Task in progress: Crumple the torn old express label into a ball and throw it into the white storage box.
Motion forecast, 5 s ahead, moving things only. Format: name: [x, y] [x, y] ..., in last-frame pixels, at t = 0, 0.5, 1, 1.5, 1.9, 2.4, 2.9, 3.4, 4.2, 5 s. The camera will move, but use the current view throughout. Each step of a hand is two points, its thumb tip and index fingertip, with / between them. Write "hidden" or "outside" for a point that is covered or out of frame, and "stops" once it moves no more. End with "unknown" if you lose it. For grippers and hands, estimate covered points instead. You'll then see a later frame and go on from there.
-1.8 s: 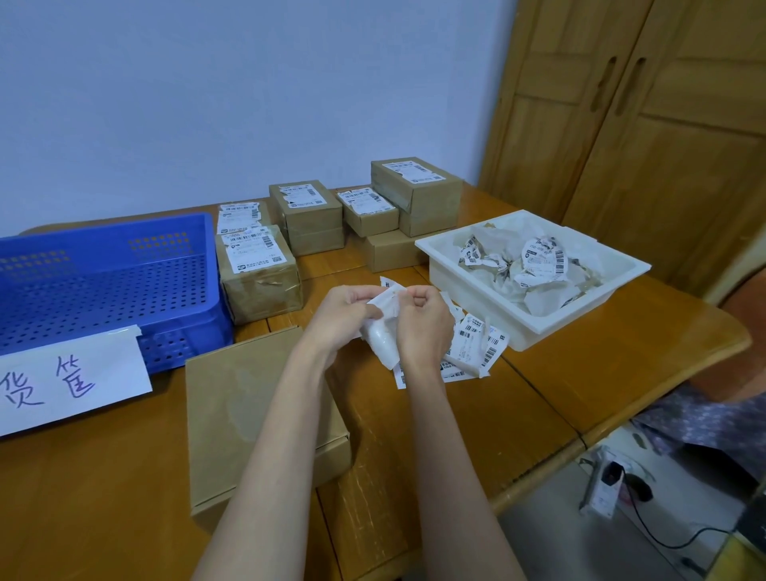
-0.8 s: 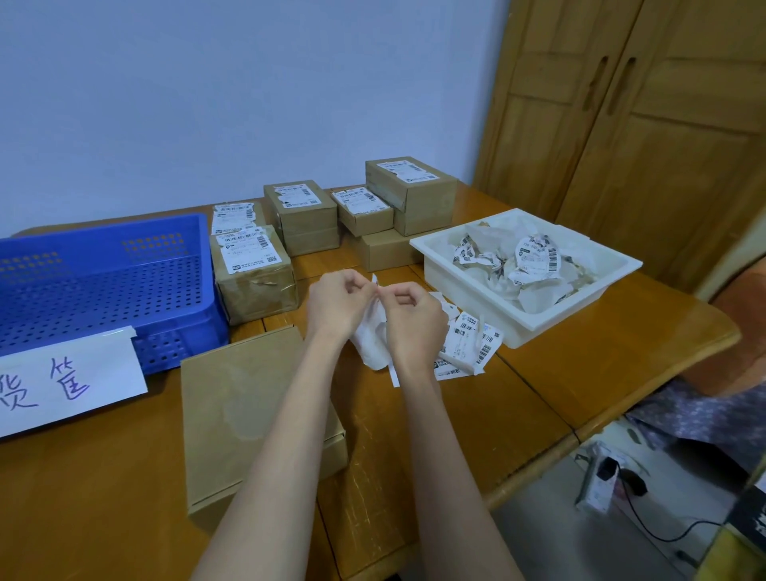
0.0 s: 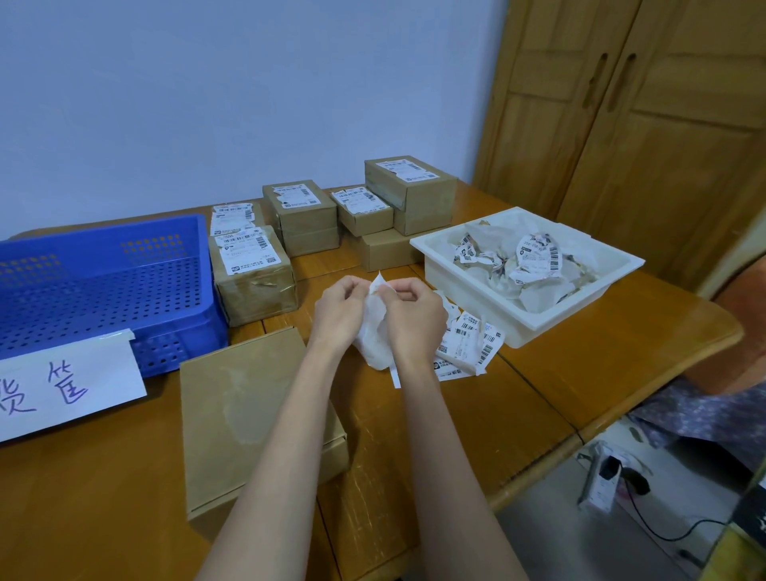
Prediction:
new white express label: [373, 323] [377, 327] [377, 322] [384, 320] [378, 310] [377, 305] [374, 315] [377, 316] [380, 299] [370, 307]
translucent label backing paper: hidden hidden hidden hidden hidden hidden [392, 309] [420, 306] [431, 305] [422, 291]
left hand: [360, 276]/[375, 286] [372, 281]/[378, 286] [371, 281]/[377, 288] [369, 287]/[378, 288] [358, 285]/[371, 281] [353, 286]/[361, 306] [351, 297]/[360, 300] [362, 302]/[365, 305] [341, 265]/[348, 274] [342, 266]/[346, 272]
right hand: [386, 284]/[384, 288] [385, 282]/[386, 290] [392, 280]/[392, 284] [403, 285]/[398, 288] [391, 294]/[401, 283] [396, 286]/[393, 296] [401, 291]/[397, 298] [405, 295]/[404, 310] [367, 303]/[396, 304] [433, 301]/[438, 296]

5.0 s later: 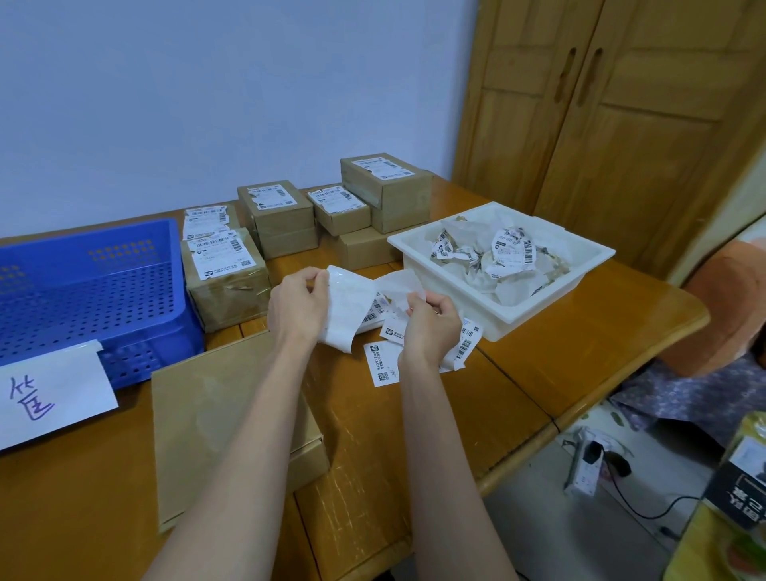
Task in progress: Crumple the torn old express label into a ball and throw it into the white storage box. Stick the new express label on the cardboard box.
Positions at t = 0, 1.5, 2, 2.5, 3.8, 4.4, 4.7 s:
new white express label: [347, 307] [348, 279] [233, 300] [234, 394] [230, 397] [239, 396] [238, 399]
translucent label backing paper: [399, 289] hidden [408, 310] stops
left hand: [317, 267]/[322, 272] [356, 278]/[374, 273] [150, 261]/[213, 278] [145, 306]/[198, 354] [217, 374]/[168, 366] [191, 359]/[178, 370] [221, 389]/[202, 369]
right hand: [410, 299]/[414, 294] [367, 259]/[361, 260] [265, 266]/[259, 275] [231, 341]/[229, 353] [225, 366]/[249, 322] [235, 345]/[261, 323] [242, 351]/[266, 308]

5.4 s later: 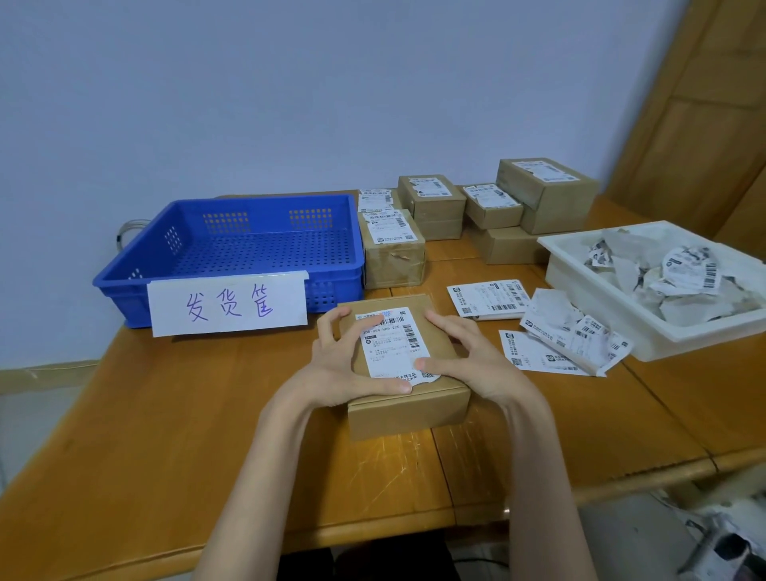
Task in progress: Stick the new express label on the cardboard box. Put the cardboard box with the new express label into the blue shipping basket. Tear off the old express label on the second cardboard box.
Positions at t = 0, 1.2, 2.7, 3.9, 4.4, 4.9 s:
new white express label: [396, 346] [401, 334] [197, 221] [200, 229] stops
flat brown cardboard box: [403, 365] [403, 353] [203, 237] stops
taped brown cardboard box: [391, 248] [391, 248] [391, 248] [416, 213] [429, 305] [412, 384]
old torn express label: [388, 226] [388, 226] [388, 226] [417, 195] [428, 277] [412, 353]
left hand: [412, 392]/[387, 319] [398, 347]/[367, 318] [189, 227]/[176, 222] [401, 200]/[380, 185] [411, 294]/[399, 284] [403, 382]/[367, 372]
right hand: [412, 360]/[422, 308] [427, 343]/[435, 339] [206, 224]/[240, 238] [431, 202]/[443, 233] [442, 290]/[454, 314] [422, 376]/[446, 387]

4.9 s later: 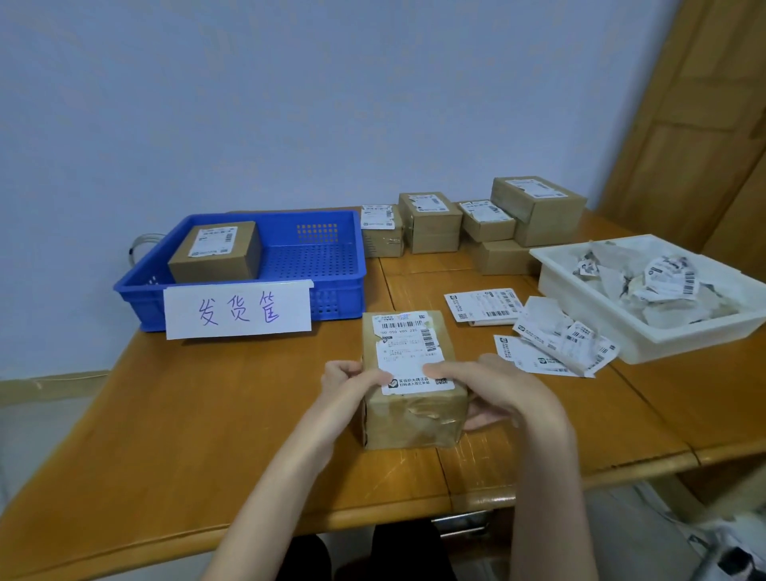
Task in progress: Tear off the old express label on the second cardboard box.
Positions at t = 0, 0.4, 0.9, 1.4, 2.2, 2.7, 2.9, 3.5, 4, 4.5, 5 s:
left hand: [402, 374]/[369, 370] [368, 309]/[381, 306] [365, 310]/[385, 320] stops
right hand: [420, 371]/[443, 385] [385, 300]/[374, 305] [375, 308]/[369, 313] [380, 311]/[377, 317] [390, 305]/[382, 291] [382, 320]/[387, 325] [386, 324]/[390, 330] [395, 320]/[399, 329] [404, 311]/[386, 306] [392, 309]/[391, 311] [416, 309]/[408, 302]

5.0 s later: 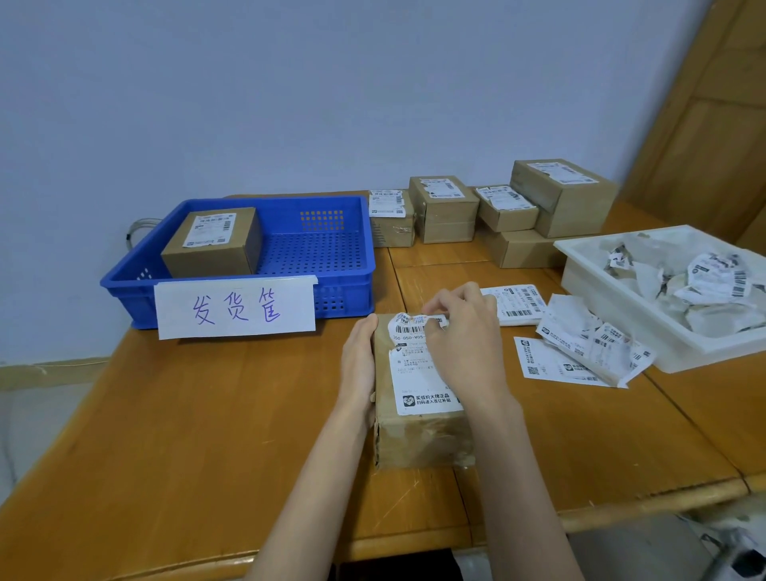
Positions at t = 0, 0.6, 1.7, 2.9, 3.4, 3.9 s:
right hand: [432, 313]/[424, 305] [426, 309]/[425, 305] [433, 313]/[422, 301] [410, 317]/[400, 330] [415, 318]/[398, 326] [410, 330]/[412, 327]

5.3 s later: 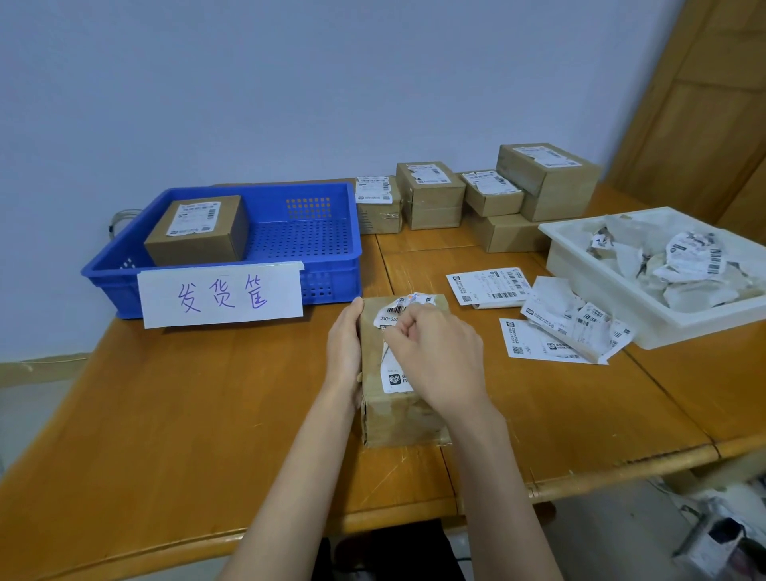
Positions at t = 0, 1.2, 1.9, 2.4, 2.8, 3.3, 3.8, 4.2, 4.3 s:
right hand: [395, 321]/[399, 341] [400, 317]/[404, 335] [407, 291]/[405, 314] [415, 299]/[407, 307] [446, 305]/[450, 263] [418, 309]/[416, 305] [428, 311]/[432, 266] [434, 312]/[435, 302] [434, 307]/[433, 301]

